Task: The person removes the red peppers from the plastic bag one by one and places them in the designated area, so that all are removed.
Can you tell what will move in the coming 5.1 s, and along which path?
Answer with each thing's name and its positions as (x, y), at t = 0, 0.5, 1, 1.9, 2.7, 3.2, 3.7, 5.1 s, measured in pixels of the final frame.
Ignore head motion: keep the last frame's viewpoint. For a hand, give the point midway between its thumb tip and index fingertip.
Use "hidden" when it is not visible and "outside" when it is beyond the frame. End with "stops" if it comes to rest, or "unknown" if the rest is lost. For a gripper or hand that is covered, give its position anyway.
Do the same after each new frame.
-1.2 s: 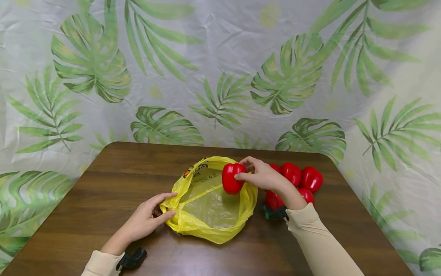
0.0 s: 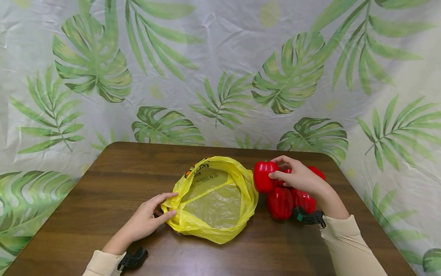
red bell pepper: (266, 176) (279, 177) (292, 179) (315, 186) (328, 197) (331, 201) (330, 207) (324, 210)
right hand: (271, 168) (286, 168) (299, 171) (323, 177) (336, 188) (341, 191) (339, 198) (332, 201)

